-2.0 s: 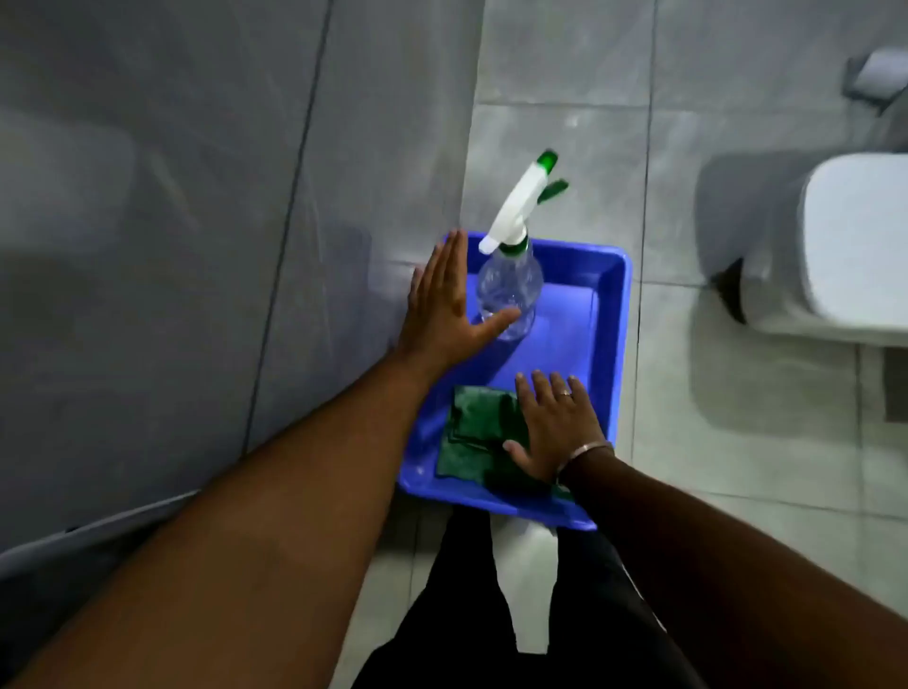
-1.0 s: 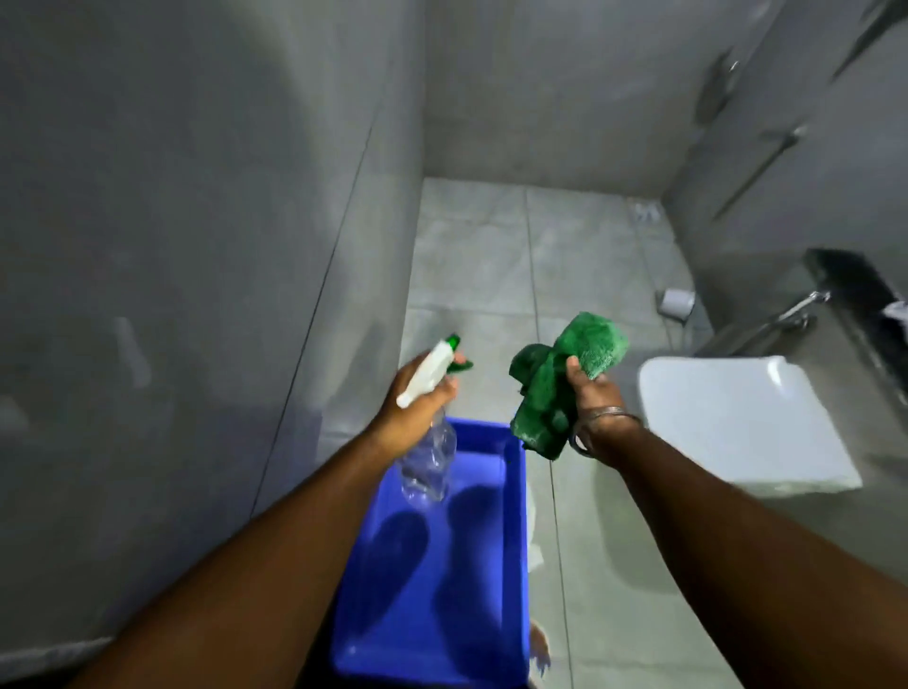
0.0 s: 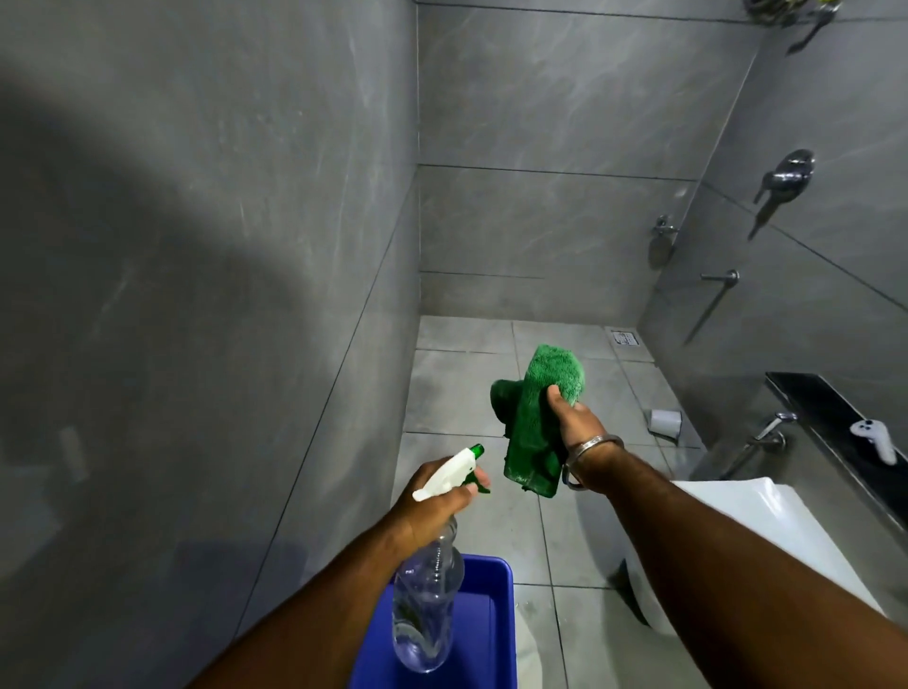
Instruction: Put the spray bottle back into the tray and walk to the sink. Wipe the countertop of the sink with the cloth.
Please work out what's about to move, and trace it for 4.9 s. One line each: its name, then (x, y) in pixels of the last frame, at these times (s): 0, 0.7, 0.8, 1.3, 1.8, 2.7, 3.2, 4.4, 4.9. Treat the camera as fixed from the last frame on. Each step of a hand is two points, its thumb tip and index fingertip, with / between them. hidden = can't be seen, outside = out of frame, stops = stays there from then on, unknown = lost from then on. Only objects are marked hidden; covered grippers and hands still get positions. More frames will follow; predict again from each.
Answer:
clear spray bottle with white and green trigger: (430, 565) (427, 588) (423, 596) (429, 592) stops
green cloth: (538, 418) (529, 498) (531, 517) outside outside outside outside outside outside
left hand: (476, 485)/(485, 484) (441, 543)/(430, 517) (435, 550)/(424, 525) outside/(391, 616) outside outside outside outside outside
right hand: (548, 387)/(532, 403) (541, 467)/(521, 484) (541, 485)/(522, 504) outside outside outside outside outside outside

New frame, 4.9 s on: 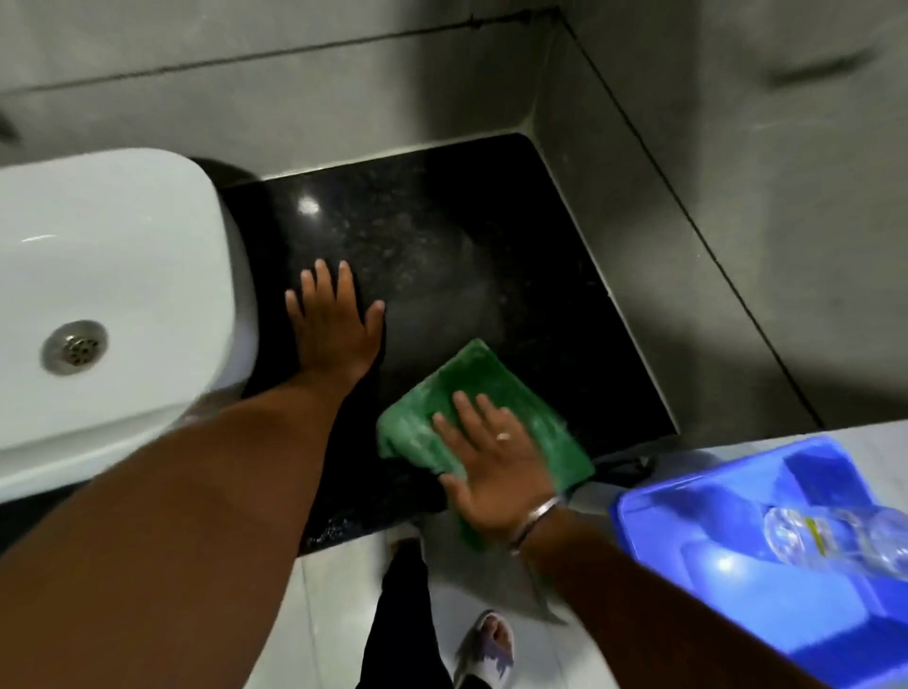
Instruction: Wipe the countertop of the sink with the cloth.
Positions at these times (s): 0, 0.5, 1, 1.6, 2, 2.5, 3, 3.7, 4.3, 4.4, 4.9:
green cloth: (482, 433) (447, 444) (488, 453) (215, 520) (31, 591) (183, 548) (237, 522) outside outside outside outside
left hand: (375, 307)/(339, 271) (363, 332)/(325, 298) (317, 426)/(298, 380) outside outside outside outside outside outside outside outside
right hand: (446, 478)/(445, 417) (397, 473)/(420, 414) (440, 469)/(472, 419) (159, 562)/(196, 492) outside (115, 572)/(185, 499) (188, 557)/(236, 481) outside outside outside outside

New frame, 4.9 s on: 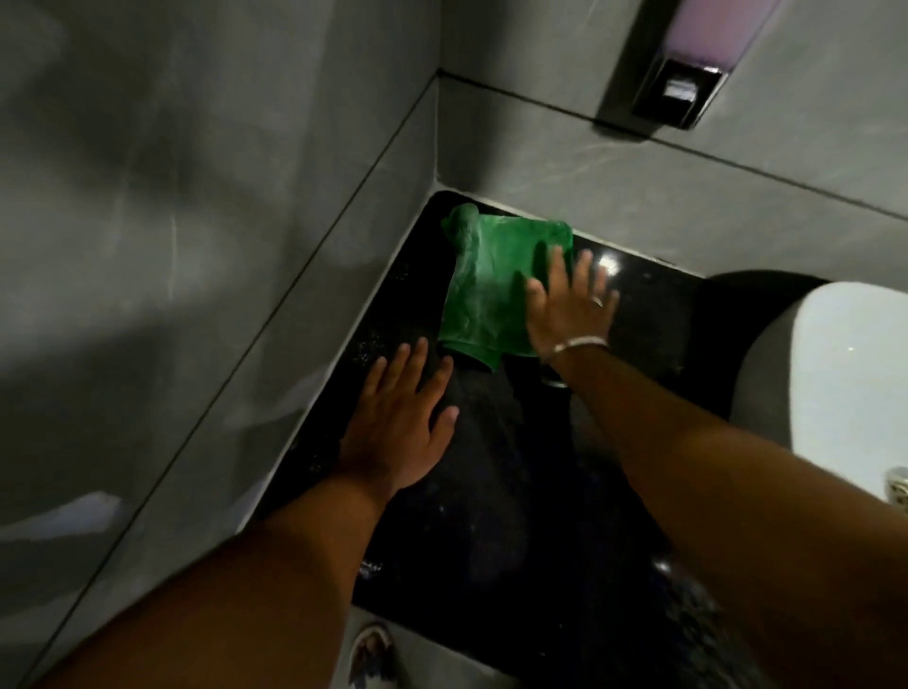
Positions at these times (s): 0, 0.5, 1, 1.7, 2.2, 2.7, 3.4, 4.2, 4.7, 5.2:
green cloth: (504, 284) (513, 280) (449, 274) (475, 256) (464, 276) (351, 521) (335, 534) (394, 544) (362, 537) (567, 606)
left hand: (450, 407)/(442, 357) (541, 267)/(516, 222) (478, 268)/(439, 225) (508, 243)/(464, 199) (498, 265)/(457, 214) (382, 510)/(340, 436) (358, 557)/(329, 469) (465, 532)/(397, 459) (426, 550)/(378, 467) (662, 635)/(598, 525)
right hand: (531, 286)/(557, 255) (581, 324)/(600, 292) (579, 327)/(600, 294) (579, 331)/(601, 294) (577, 330)/(600, 294) (571, 332)/(595, 301) (570, 329)/(599, 298) (565, 327)/(596, 296) (534, 334)/(574, 295) (552, 331)/(564, 304)

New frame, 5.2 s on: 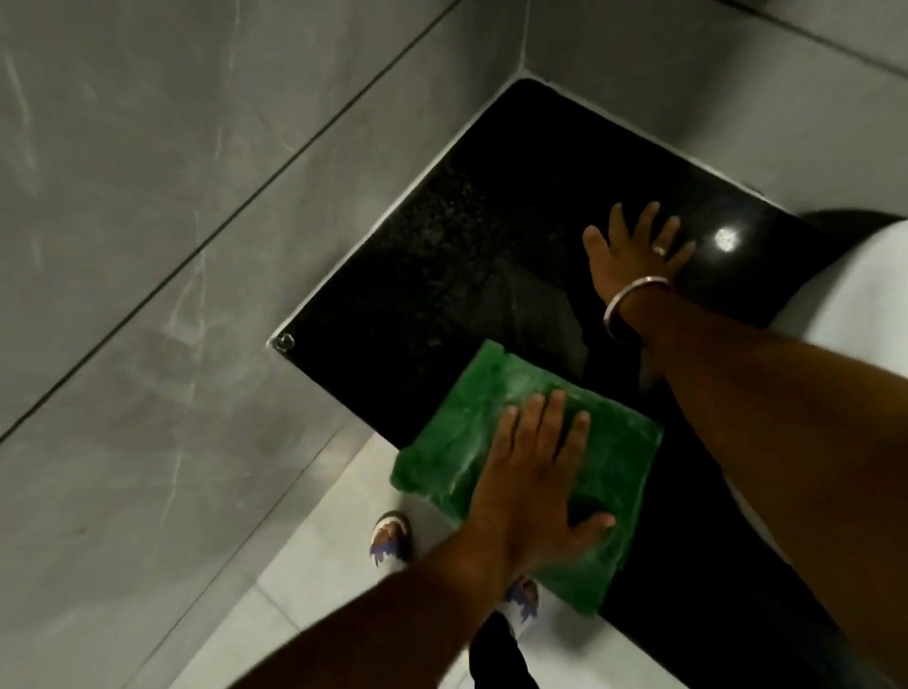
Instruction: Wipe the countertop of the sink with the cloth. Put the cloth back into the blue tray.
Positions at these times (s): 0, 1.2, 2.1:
green cloth: (528, 472) outside outside
left hand: (606, 518)/(579, 416) (853, 631)/(859, 644) outside
right hand: (593, 236)/(618, 216) outside outside

